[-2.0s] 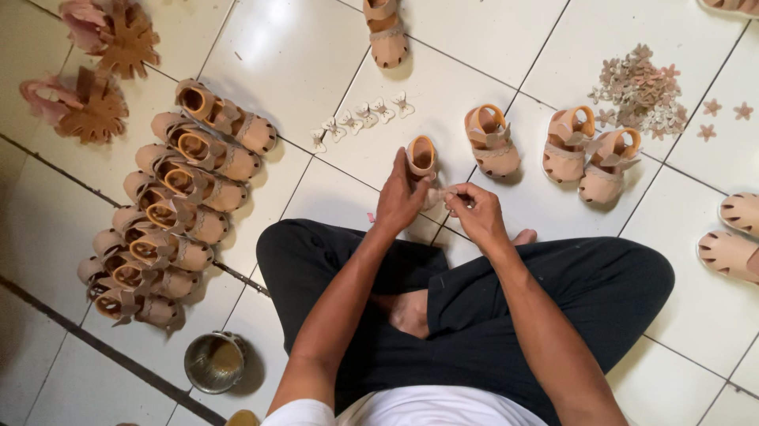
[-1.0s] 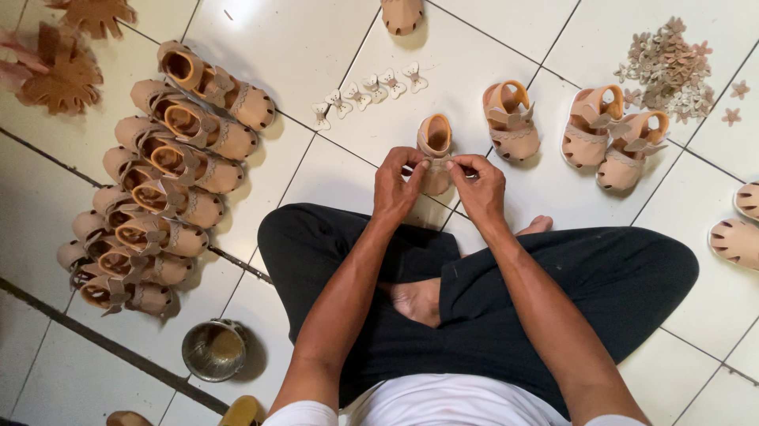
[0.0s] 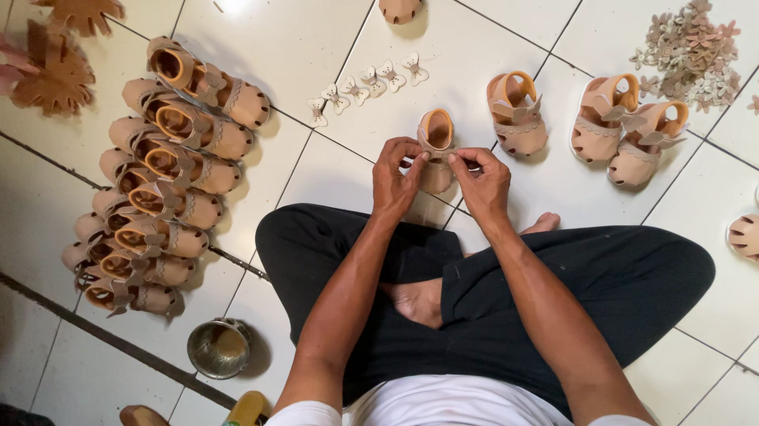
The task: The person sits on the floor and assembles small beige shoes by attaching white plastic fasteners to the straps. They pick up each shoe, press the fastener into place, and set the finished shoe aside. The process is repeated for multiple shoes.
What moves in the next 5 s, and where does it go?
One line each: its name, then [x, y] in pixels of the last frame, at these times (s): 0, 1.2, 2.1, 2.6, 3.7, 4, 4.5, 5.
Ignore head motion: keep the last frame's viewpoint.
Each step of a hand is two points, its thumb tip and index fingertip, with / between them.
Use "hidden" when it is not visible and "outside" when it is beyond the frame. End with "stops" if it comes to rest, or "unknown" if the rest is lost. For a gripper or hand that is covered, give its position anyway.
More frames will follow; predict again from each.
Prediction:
small beige sandal: [436, 149] [439, 223] [446, 244] [440, 230] [404, 146] [416, 151] [422, 163] [413, 160]
small beige sandal: [517, 114] [517, 114] [517, 114] [517, 114] [515, 110] [500, 131] [470, 157] [455, 157]
small butterfly-shaped fastener: [438, 156] [443, 223] [447, 238] [458, 230] [400, 154] [409, 154] hidden hidden
left hand: [427, 153]/[424, 151] [398, 174]/[439, 169] [407, 186]/[441, 176] [396, 206]/[415, 172] [423, 163]/[374, 129] [419, 180]/[398, 141] [409, 185]/[409, 145] [414, 173]/[423, 135]
right hand: [450, 155]/[456, 152] [462, 259]/[458, 211] [470, 273]/[464, 246] [450, 251]/[497, 194] [498, 137]/[553, 102] [504, 155]/[523, 105] [492, 177]/[488, 126] [468, 186]/[461, 154]

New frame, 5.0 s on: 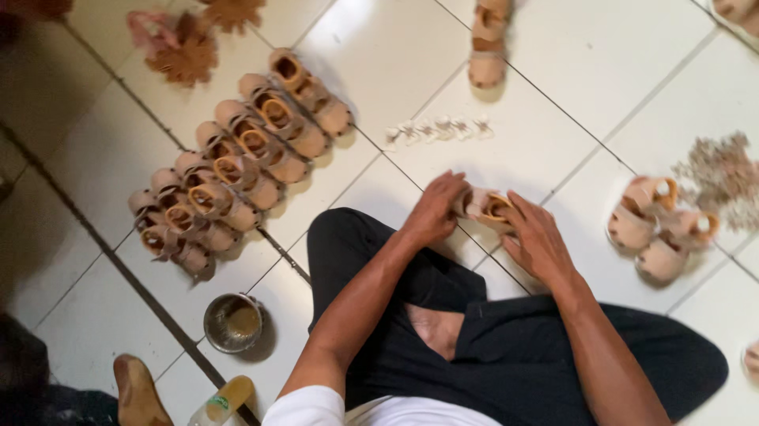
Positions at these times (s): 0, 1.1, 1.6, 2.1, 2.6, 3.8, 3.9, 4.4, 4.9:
small beige sandal: [463, 200] [317, 45] stops
small beige sandal: [498, 209] [353, 83] stops
small beige sandal: [493, 14] [493, 14] outside [548, 193] [525, 190] [485, 201] stops
small beige sandal: [487, 60] [487, 60] [495, 65] [494, 222] [481, 228] [433, 179] stops
small butterfly-shaped fastener: [483, 128] [483, 128] [483, 128] [483, 128] [483, 128] [546, 192] [538, 217] [484, 213] [483, 207]
left hand: [456, 214]/[474, 183] [480, 189]/[478, 180] [465, 184]/[462, 176] [466, 208]/[466, 189] [456, 264]/[477, 228] [471, 239]/[473, 199] [471, 235]/[470, 204] [477, 211]/[475, 209] [474, 205]/[469, 202]
right hand: [502, 240]/[503, 209] [361, 81]/[368, 44] [495, 49]/[520, 32] [540, 210]/[560, 206] [527, 205]/[526, 184] [539, 202]/[547, 196] [531, 225]/[541, 215] [488, 216]/[495, 205] [492, 205]/[498, 204]

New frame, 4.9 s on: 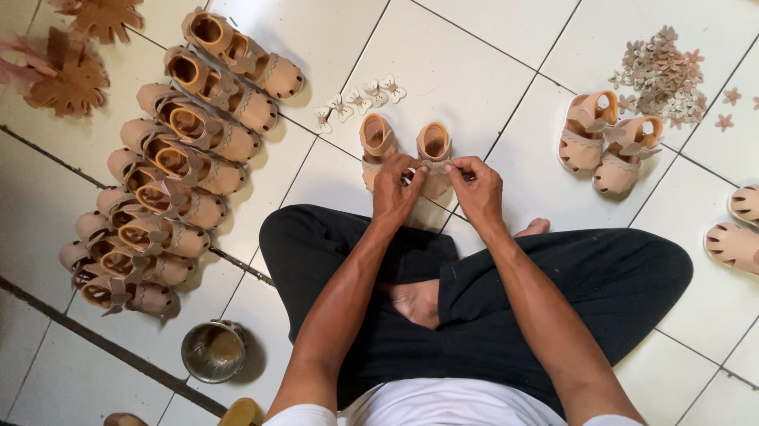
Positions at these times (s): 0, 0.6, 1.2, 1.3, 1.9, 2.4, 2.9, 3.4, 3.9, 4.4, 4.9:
small beige sandal: [435, 157] [434, 158] [434, 159] [434, 161] [445, 202] [458, 238] [457, 246] [454, 232] [449, 212] [453, 229] [445, 215]
small butterfly-shaped fastener: [435, 167] [435, 167] [434, 165] [433, 153] [460, 198] [459, 233] [461, 242] [457, 230] [471, 209] [463, 226] [452, 203]
left hand: [427, 167]/[422, 165] [425, 166]/[421, 166] [418, 164]/[413, 159] [412, 164]/[414, 161] [403, 159]/[454, 155] [420, 179]/[466, 179] [421, 186]/[474, 192] [419, 187]/[454, 183] [407, 189]/[423, 161] [417, 186]/[450, 178] [414, 180]/[472, 195]
right hand: [445, 162]/[450, 160] [445, 162]/[450, 161] [431, 183]/[448, 175] [436, 176]/[453, 170] [502, 232]/[507, 182] [472, 256]/[465, 231] [490, 263]/[478, 244] [472, 236]/[468, 218] [454, 221]/[510, 167] [489, 237]/[481, 216] [504, 204]/[497, 190]

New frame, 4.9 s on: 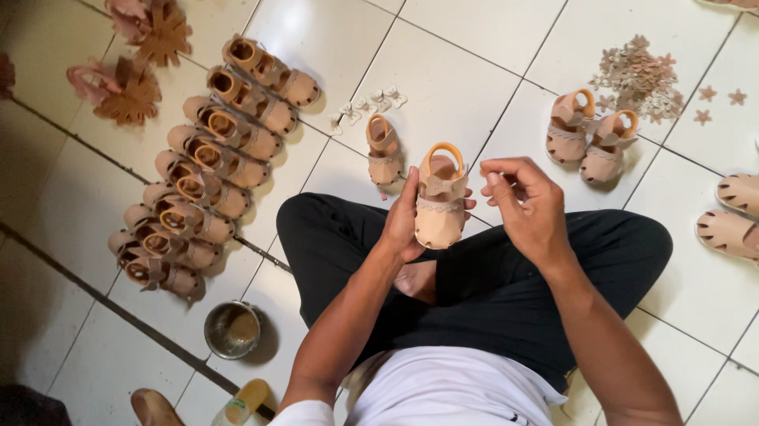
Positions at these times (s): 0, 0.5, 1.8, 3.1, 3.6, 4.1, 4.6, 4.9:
small beige sandal: [440, 198] [437, 197] [504, 138] stops
small beige sandal: [383, 149] [383, 149] [395, 154] [432, 162] [431, 163] [431, 163] [433, 169] [430, 177]
small butterfly-shaped fastener: [445, 186] [440, 185] [507, 138] stops
small butterfly-shaped fastener: [396, 97] [396, 97] [420, 101] [433, 171] [433, 168] [432, 166] [434, 170] [433, 158]
left hand: [412, 167]/[464, 181] [405, 171]/[450, 173] [414, 195]/[398, 166] [426, 172]/[424, 171] [423, 171]/[419, 169] [423, 169]/[419, 169] [411, 163]/[416, 168] [398, 162]/[427, 162]
right hand: [487, 178]/[480, 167] [470, 176]/[471, 164] [410, 108]/[421, 110] [443, 172]/[446, 169] [445, 169]/[448, 168] [445, 168]/[449, 167] [438, 187]/[455, 181] [446, 188]/[453, 179]

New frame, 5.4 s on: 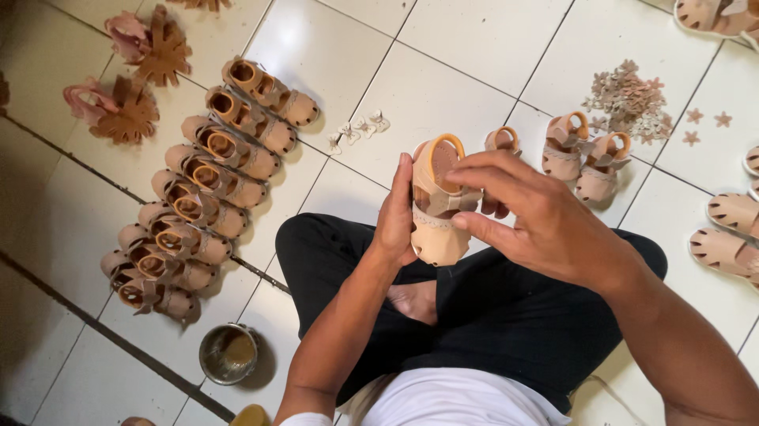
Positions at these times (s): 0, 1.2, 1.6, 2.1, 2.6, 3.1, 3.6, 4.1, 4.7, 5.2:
small beige sandal: [440, 202] [432, 231] [430, 221] [433, 222] [436, 226] [436, 229] [456, 237] [441, 229] [425, 167] [425, 167]
metal glue bowl: [228, 354] [228, 354] [228, 354] [228, 354] [228, 354] [228, 354] [228, 354] [228, 354] [233, 343] [234, 337]
small butterfly-shaped fastener: [448, 199] [436, 236] [455, 217] [457, 226] [469, 230] [470, 233] [463, 242] [444, 222] [424, 170] [424, 170]
left hand: [400, 159]/[448, 152] [391, 192]/[420, 189] [393, 200]/[410, 178] [398, 193]/[418, 180] [398, 193]/[422, 181] [402, 196]/[427, 187] [456, 244]/[456, 232] [422, 223]/[420, 201] [268, 323]/[195, 345] [271, 317]/[201, 327]
right hand: [459, 225]/[452, 180] [446, 246]/[446, 219] [440, 234]/[465, 190] [460, 233]/[480, 205] [474, 229]/[466, 228] [475, 233]/[469, 233] [470, 244]/[469, 239] [444, 242]/[453, 207] [443, 172]/[458, 149] [453, 184]/[459, 171]

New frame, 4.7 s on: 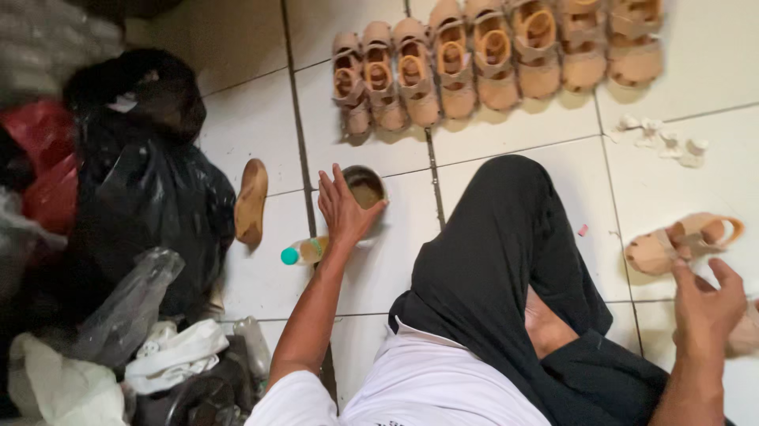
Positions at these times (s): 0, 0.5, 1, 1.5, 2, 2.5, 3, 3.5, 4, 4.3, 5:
small beige sandal: [678, 243] [678, 243] [678, 243] [678, 243] [678, 243] [672, 242] [658, 260] [646, 264] [646, 285] [640, 282] [615, 268]
metal glue bowl: [361, 191] [365, 186] [702, 272] [746, 292] [725, 287] [744, 292] stops
small butterfly-shaped fastener: [678, 240] [678, 240] [678, 240] [678, 240] [678, 240] [660, 254] [641, 269] [619, 296] [634, 330] [635, 332] [605, 307]
left hand: [387, 201]/[333, 161] [392, 198]/[345, 152] [619, 312]/[685, 212] [665, 307]/[729, 280] [616, 246]/[629, 216] [612, 244]/[616, 236] [639, 249]/[647, 287] [632, 316]/[639, 307] [635, 342]/[659, 335] [643, 349]/[640, 344] [610, 317]/[614, 310]
right hand: [672, 255]/[712, 252] [663, 273]/[679, 267] outside [672, 305]/[714, 290] [659, 304]/[679, 312] [663, 244]/[706, 208] [652, 281]/[739, 275] [670, 340]/[723, 328] [646, 354]/[684, 341] [635, 361]/[650, 337] [675, 284]/[722, 278]

